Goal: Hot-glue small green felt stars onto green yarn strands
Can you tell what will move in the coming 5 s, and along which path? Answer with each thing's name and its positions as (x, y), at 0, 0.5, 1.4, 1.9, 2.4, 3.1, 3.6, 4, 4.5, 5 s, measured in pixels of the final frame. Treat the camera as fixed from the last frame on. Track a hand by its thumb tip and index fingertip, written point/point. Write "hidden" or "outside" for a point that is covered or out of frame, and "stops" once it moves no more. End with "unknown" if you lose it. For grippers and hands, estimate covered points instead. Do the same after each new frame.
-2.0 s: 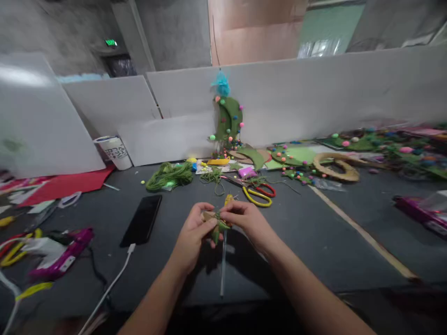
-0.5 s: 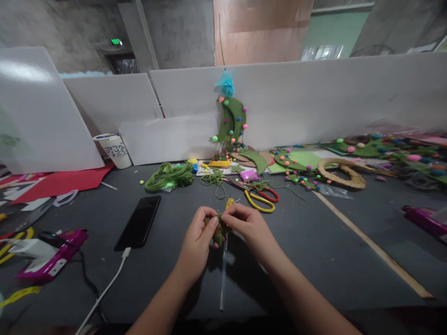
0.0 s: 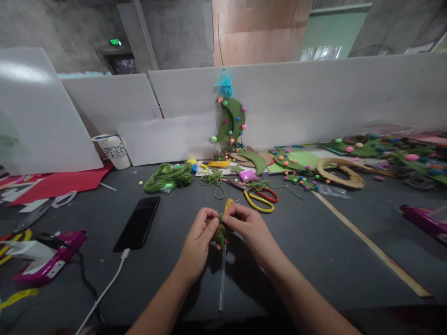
yarn-wrapped cardboard star: (219, 232) (219, 232) (222, 227) (222, 226) (194, 202) (193, 189) (172, 180) (183, 181) (161, 178) (189, 184)
green yarn strand: (218, 189) (218, 189) (218, 189) (218, 189) (218, 189) (209, 178) (195, 185) (212, 192) (207, 193) (203, 175)
left hand: (219, 219)/(218, 221) (217, 217)/(218, 218) (222, 219)/(220, 224) (221, 219)/(222, 224) (196, 197)/(194, 198) (193, 184)/(192, 187) (170, 180)/(171, 173) (180, 177)/(181, 175) (161, 174)/(161, 174) (188, 180)/(187, 181)
right hand: (223, 217)/(227, 222) (223, 216)/(225, 222) (229, 210)/(227, 215) (226, 213)/(228, 219) (241, 192)/(237, 202) (218, 180)/(217, 181) (217, 176)/(215, 177) (233, 159)/(230, 164) (237, 167)/(233, 165) (227, 173)/(219, 165)

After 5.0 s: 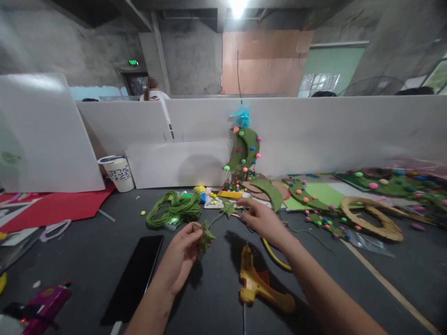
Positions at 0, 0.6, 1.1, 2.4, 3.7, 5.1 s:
yarn-wrapped cardboard star: (205, 237) (212, 243) (217, 247) (215, 247) (205, 235) (210, 233)
yellow hot glue gun: (251, 281) (251, 281) (251, 281) (251, 281) (262, 249) (261, 259)
green yarn strand: (219, 218) (226, 223) (222, 237) (231, 254) (224, 230) (231, 229)
left hand: (204, 231)/(203, 232) (215, 240)/(212, 245) (219, 245)/(214, 251) (216, 244)/(215, 249) (211, 237)/(205, 232) (216, 236)/(212, 236)
right hand: (247, 217)/(237, 205) (239, 217)/(238, 221) (229, 247)/(215, 237) (230, 238)/(224, 242) (257, 270)/(252, 256) (248, 266)/(246, 267)

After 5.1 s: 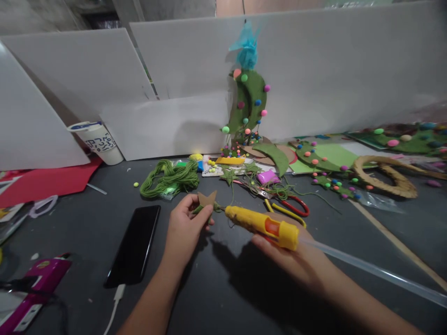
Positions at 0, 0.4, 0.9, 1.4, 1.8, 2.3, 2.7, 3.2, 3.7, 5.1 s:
yarn-wrapped cardboard star: (207, 203) (209, 204) (209, 204) (210, 204) (210, 205) (211, 205) (211, 205) (210, 204) (197, 198) (215, 208)
yellow hot glue gun: (267, 227) (262, 228) (261, 228) (263, 230) (262, 228) (263, 228) (263, 230) (261, 231) (253, 241) (238, 261)
green yarn strand: (231, 197) (230, 197) (230, 197) (230, 197) (231, 197) (231, 197) (231, 196) (231, 197) (228, 204) (240, 221)
left hand: (214, 205)/(209, 205) (216, 207)/(210, 207) (217, 209)/(211, 207) (217, 209)/(212, 207) (217, 208)/(213, 206) (218, 209)/(214, 207) (218, 209)/(214, 207) (217, 208)/(211, 206) (205, 201)/(201, 198) (220, 211)/(222, 207)
right hand: (251, 236)/(249, 235) (252, 238)/(252, 243) (251, 239)/(254, 244) (250, 240)/(253, 245) (253, 238)/(250, 238) (251, 238)/(255, 244) (249, 238)/(257, 246) (249, 239)/(257, 249) (248, 248)/(253, 254) (231, 208)/(230, 212)

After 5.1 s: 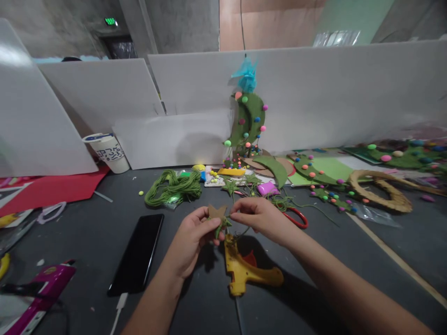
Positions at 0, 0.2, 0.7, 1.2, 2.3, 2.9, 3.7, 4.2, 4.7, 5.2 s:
yarn-wrapped cardboard star: (219, 218) (221, 218) (213, 214) (222, 220) (223, 221) (217, 218) (208, 211) (219, 220) (220, 223) (206, 213)
green yarn strand: (241, 231) (240, 229) (236, 219) (236, 218) (237, 217) (235, 214) (222, 222) (231, 229) (234, 229) (221, 223)
left hand: (223, 220)/(224, 217) (225, 221)/(226, 217) (221, 215)/(217, 217) (229, 227)/(228, 227) (231, 226)/(230, 229) (226, 225)/(225, 226) (216, 216)/(216, 214) (223, 226)/(224, 226) (229, 229)/(229, 226) (217, 217)/(215, 214)
right hand: (233, 218)/(232, 221) (234, 221)/(232, 225) (242, 216)/(239, 220) (242, 215)/(241, 221) (241, 213)/(241, 219) (240, 213)/(240, 217) (226, 228)/(223, 232) (233, 222)/(231, 226) (231, 217)/(233, 222) (225, 227)/(218, 227)

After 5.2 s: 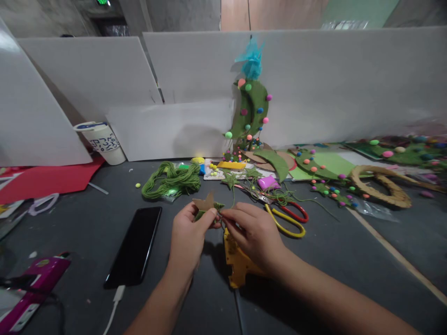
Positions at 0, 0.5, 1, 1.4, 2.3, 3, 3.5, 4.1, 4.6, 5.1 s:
yarn-wrapped cardboard star: (206, 206) (216, 212) (223, 216) (209, 207) (223, 216) (211, 208) (221, 214) (212, 207) (215, 210) (223, 215)
green yarn strand: (221, 216) (229, 217) (236, 224) (223, 215) (236, 224) (224, 216) (234, 224) (226, 214) (227, 218) (235, 221)
left hand: (218, 210)/(215, 207) (223, 220)/(225, 217) (231, 224)/(231, 218) (221, 212)/(219, 209) (232, 225)/(233, 220) (221, 211)/(218, 210) (228, 223)/(231, 219) (224, 213)/(223, 209) (221, 218)/(222, 221) (232, 224)/(235, 219)
right hand: (226, 220)/(218, 220) (234, 214)/(233, 221) (232, 215)/(237, 223) (226, 213)/(223, 219) (235, 216)/(238, 221) (227, 217)/(221, 220) (236, 211)/(236, 217) (227, 212)/(227, 216) (231, 217)/(231, 223) (234, 214)/(235, 218)

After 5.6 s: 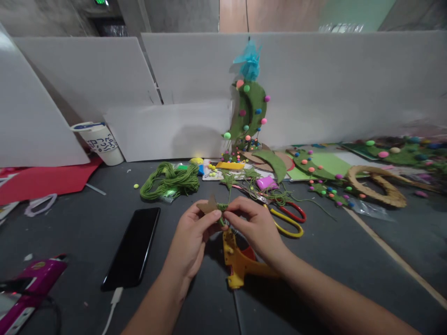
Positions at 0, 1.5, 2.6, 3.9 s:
yarn-wrapped cardboard star: (210, 208) (211, 209) (221, 217) (219, 214)
green yarn strand: (223, 216) (224, 216) (233, 223) (229, 220)
left hand: (222, 213)/(218, 210) (222, 212)/(218, 210) (231, 226)/(236, 221) (224, 222)/(225, 225)
right hand: (226, 214)/(225, 217) (225, 212)/(223, 214) (237, 214)/(237, 220) (233, 222)/(237, 228)

